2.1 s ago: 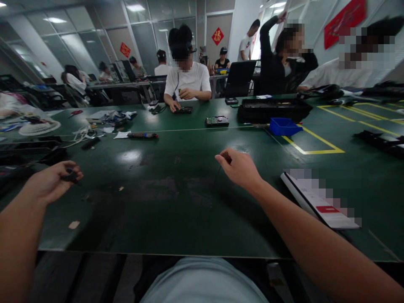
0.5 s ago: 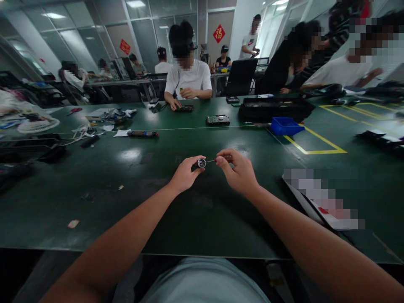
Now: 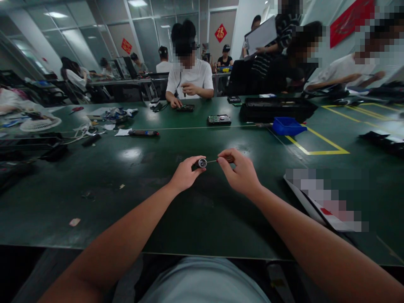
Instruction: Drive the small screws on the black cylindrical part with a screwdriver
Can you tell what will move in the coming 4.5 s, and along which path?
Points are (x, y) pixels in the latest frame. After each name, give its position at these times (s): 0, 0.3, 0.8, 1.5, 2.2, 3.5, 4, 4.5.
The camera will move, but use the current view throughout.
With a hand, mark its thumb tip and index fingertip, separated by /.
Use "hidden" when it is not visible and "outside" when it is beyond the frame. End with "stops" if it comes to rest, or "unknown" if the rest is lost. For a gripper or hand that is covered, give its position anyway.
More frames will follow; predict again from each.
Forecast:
small red-handled screwdriver: (218, 160) (218, 162) (220, 158) (225, 155) (222, 159) (229, 157) stops
right hand: (219, 159)/(218, 159) (220, 158)/(218, 159) (224, 153)/(220, 156) (231, 146)/(228, 152) (225, 154)/(222, 157) (222, 155)/(221, 157) stops

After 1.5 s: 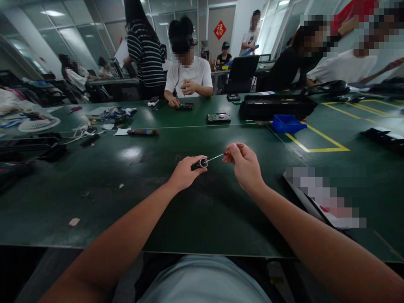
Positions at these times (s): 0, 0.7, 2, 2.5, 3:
right hand: (229, 144)/(226, 150) (223, 153)/(220, 155) (220, 154)/(220, 155) stops

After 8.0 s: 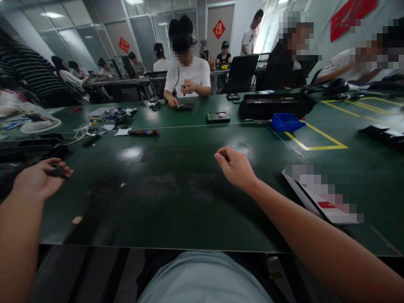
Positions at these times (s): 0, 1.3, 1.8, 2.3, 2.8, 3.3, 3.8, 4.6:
black cylindrical part with silver rim: (57, 173) (201, 169) (198, 164) (198, 164) (197, 163) (197, 164) stops
small red-handled screwdriver: hidden (224, 156) (218, 155) (217, 157) (216, 159) (216, 160) (217, 156) (221, 154)
left hand: (60, 170)/(55, 161) (203, 173)/(210, 165) (203, 169)/(206, 158) (203, 169)/(205, 158) (202, 169)/(204, 157) (201, 169)/(204, 158) stops
right hand: (216, 155)/(216, 157) (226, 146)/(224, 153) (221, 150)/(219, 151) (214, 154)/(218, 158) (217, 153)/(214, 160) (219, 154)/(214, 159) (219, 153)/(218, 153) (225, 146)/(223, 150)

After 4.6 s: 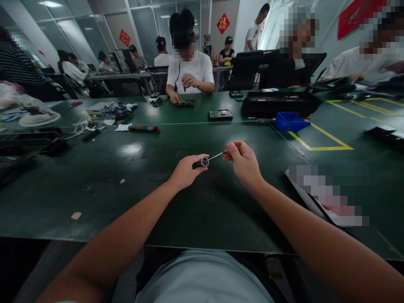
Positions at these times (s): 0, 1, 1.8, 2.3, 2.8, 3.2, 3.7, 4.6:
right hand: (229, 144)/(227, 148) (222, 150)/(222, 152) (222, 151)/(218, 146) (222, 149)/(219, 150) (223, 148)/(219, 153) (222, 151)/(219, 152) (224, 147)/(222, 151) (232, 142)/(230, 147)

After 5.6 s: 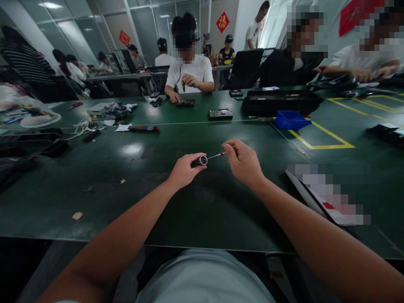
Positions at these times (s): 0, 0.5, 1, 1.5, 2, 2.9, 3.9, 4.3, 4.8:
right hand: (226, 146)/(223, 149) (226, 148)/(222, 144) (228, 143)/(224, 148) (232, 141)/(229, 146) (226, 147)/(225, 149) (222, 148)/(223, 152) (226, 150)/(223, 143) (229, 143)/(224, 147) (232, 140)/(229, 146)

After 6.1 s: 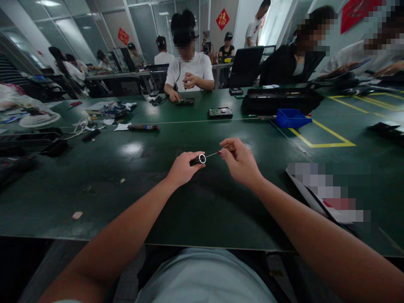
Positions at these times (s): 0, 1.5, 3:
black cylindrical part with silver rim: (199, 160) (199, 158) (219, 167)
small red-handled screwdriver: (221, 151) (223, 149) (229, 143)
left hand: (203, 165)/(205, 153) (204, 164)/(206, 151) (223, 170)/(222, 166)
right hand: (222, 150)/(219, 147) (228, 140)/(225, 146) (235, 136)/(230, 138)

